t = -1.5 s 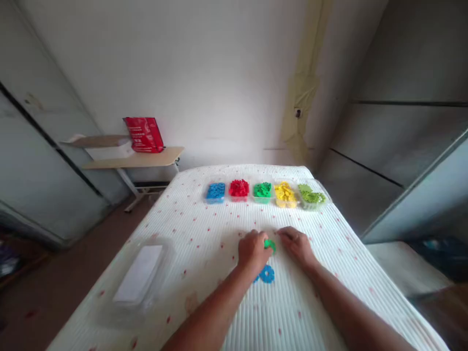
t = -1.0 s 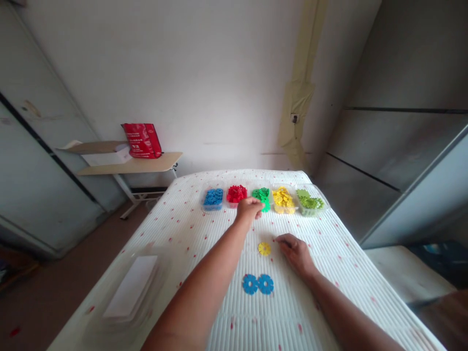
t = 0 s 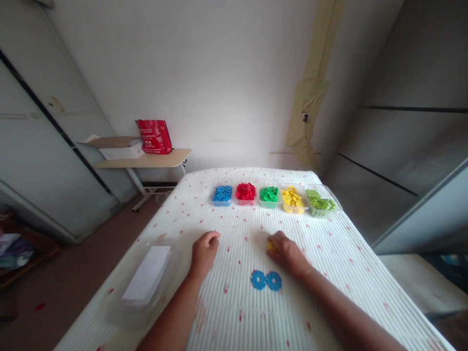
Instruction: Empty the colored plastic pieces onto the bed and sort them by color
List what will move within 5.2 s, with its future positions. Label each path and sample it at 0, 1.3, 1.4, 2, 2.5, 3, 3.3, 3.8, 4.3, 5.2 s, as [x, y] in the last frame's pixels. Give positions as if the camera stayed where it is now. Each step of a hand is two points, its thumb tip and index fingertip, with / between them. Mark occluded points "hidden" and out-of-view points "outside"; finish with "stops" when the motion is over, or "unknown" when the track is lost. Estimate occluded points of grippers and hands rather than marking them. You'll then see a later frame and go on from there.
pair of blue snowflake pieces: [266, 281] [260, 279] [257, 283] [221, 195] hidden hidden hidden hidden hidden hidden
left hand: [216, 239]/[220, 236] [214, 239]/[219, 236] [214, 239]/[219, 236] [214, 239]/[218, 235] [215, 240]/[218, 237] [214, 240]/[219, 237] [219, 263]/[227, 260] [199, 272]/[209, 270] [167, 280]/[150, 256] [157, 277]/[147, 254]
right hand: [272, 252]/[269, 250] [265, 285]/[258, 273] [261, 293]/[254, 285] [217, 205]/[218, 196] [250, 242]/[250, 242] [281, 249]/[280, 257] [279, 253]/[278, 256] [278, 252]/[278, 257] [279, 251]/[277, 256] [224, 214]/[224, 201]

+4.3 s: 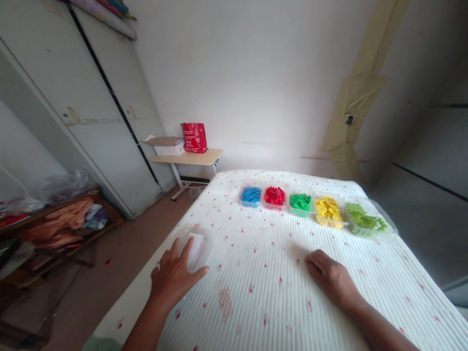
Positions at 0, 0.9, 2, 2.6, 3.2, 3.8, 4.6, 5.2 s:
clear tub of blue pieces: [251, 196] [251, 196] [247, 201] [247, 201] [246, 201] [249, 247] [253, 272] [253, 272]
clear lid with label: [190, 252] [189, 248] [190, 250] [189, 249] [188, 248] [212, 237] [248, 254] [251, 241]
left hand: [202, 264]/[189, 240] [194, 260]/[187, 237] [195, 262]/[189, 241] [192, 260]/[187, 239] [191, 260]/[187, 240] [220, 255]/[215, 226] [264, 281]/[250, 244] [235, 258]/[242, 241]
right hand: [311, 264]/[308, 268] [253, 214]/[253, 202] [253, 215]/[254, 206] [253, 215]/[255, 208] [252, 216]/[255, 208] [260, 270]/[261, 275] [270, 240]/[268, 231] [271, 219]/[265, 212]

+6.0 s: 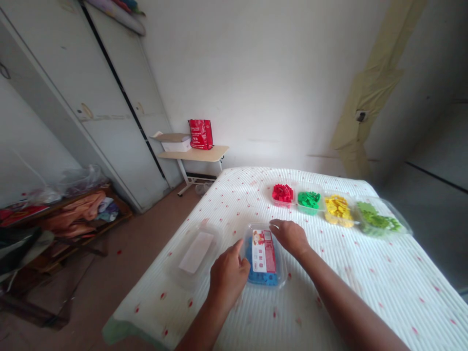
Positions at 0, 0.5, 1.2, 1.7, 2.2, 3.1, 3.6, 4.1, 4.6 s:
clear tub of blue pieces: [264, 264] [262, 263] [261, 264] [262, 264] [262, 264] [303, 278] [353, 290] [412, 312] [447, 324]
clear lid with label: [264, 253] [262, 254] [262, 255] [262, 254] [261, 254] [298, 269] [344, 279] [405, 300] [442, 313]
left hand: [241, 260]/[241, 240] [240, 261]/[242, 243] [244, 258]/[245, 252] [246, 252]/[245, 251] [248, 239]/[248, 247] [284, 251]/[279, 257] [324, 269]/[318, 272] [380, 292]/[370, 294] [403, 298]/[402, 300]
right hand: [273, 226]/[272, 225] [271, 229]/[273, 235] [270, 231]/[275, 232] [270, 231]/[275, 231] [270, 231]/[274, 232] [308, 259]/[319, 265] [360, 268]/[368, 282] [422, 293]/[431, 304] [460, 306]/[464, 318]

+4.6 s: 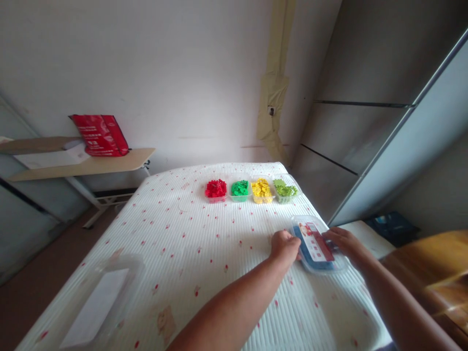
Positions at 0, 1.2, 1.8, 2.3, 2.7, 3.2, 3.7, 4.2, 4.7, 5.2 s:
clear tub of red pieces: [216, 190] [216, 190] [216, 190] [216, 190] [216, 190] [216, 190] [216, 190] [211, 203] [198, 231] [199, 232]
left hand: [298, 243]/[298, 245] [313, 242]/[303, 246] [319, 267]/[314, 267] [318, 266]/[316, 265] [318, 260]/[315, 267] [296, 256]/[299, 258] unknown
right hand: [321, 234]/[325, 239] [323, 227]/[324, 232] [330, 250]/[335, 248] [330, 251]/[338, 253] [329, 248]/[335, 247] [342, 237]/[348, 233] [227, 226]/[224, 211] [212, 224]/[212, 219] [202, 229]/[205, 225] [205, 229]/[210, 231]

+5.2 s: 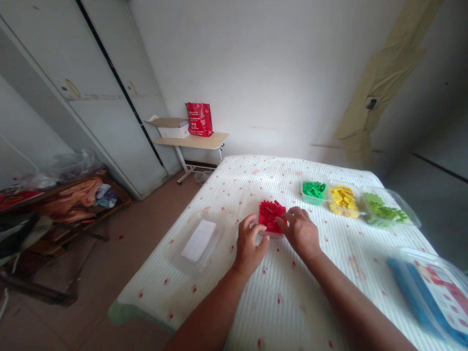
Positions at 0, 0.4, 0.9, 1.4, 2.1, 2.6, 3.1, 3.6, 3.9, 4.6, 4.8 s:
clear lid with label: [199, 240] [199, 240] [202, 239] [202, 240] [205, 240] [211, 240] [249, 219] [275, 207] [281, 210] [271, 214] [270, 214]
left hand: [263, 236]/[266, 229] [218, 236]/[220, 227] [204, 249]/[192, 230] [208, 252]/[193, 229] [204, 249]/[196, 228] [203, 243]/[200, 227] [252, 263]/[245, 225] [257, 216]/[264, 208] [262, 217]/[259, 210] [254, 222]/[248, 206] [253, 220]/[247, 205]
right hand: [281, 218]/[283, 221] [289, 216]/[285, 216] [285, 216]/[279, 214] [281, 216]/[276, 216] [273, 253]/[263, 248] [232, 252]/[228, 238] [264, 227]/[265, 214] [311, 200]/[311, 188] [300, 198]/[298, 191] [289, 203]/[285, 198] [288, 204]/[284, 199]

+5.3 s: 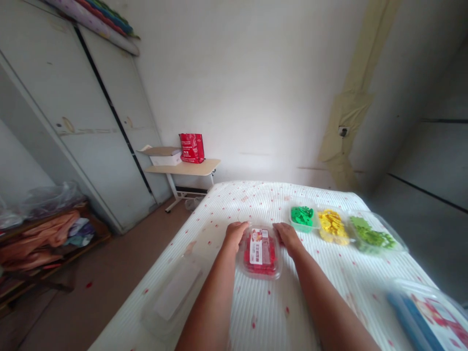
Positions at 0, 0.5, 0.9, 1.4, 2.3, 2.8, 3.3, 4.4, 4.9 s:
clear tub of red pieces: [260, 254] [260, 255] [260, 257] [258, 264] [257, 274] [258, 275] [256, 277] [260, 276] [303, 286]
clear lid with label: [260, 248] [259, 248] [260, 250] [257, 258] [257, 266] [258, 267] [256, 268] [257, 268] [300, 277]
left hand: [250, 223]/[246, 230] [251, 225]/[245, 230] [250, 226]/[246, 231] [249, 233]/[246, 236] [250, 240]/[244, 242] [242, 264]/[239, 256] [237, 274]/[234, 263] [241, 275]/[236, 261] [289, 288]/[283, 278]
right hand: [274, 223]/[278, 231] [274, 227]/[278, 233] [273, 227]/[277, 234] [273, 233]/[274, 237] [270, 241]/[271, 242] [276, 271]/[272, 269] [274, 279]/[272, 277] [269, 273]/[273, 276] [351, 293]/[351, 267]

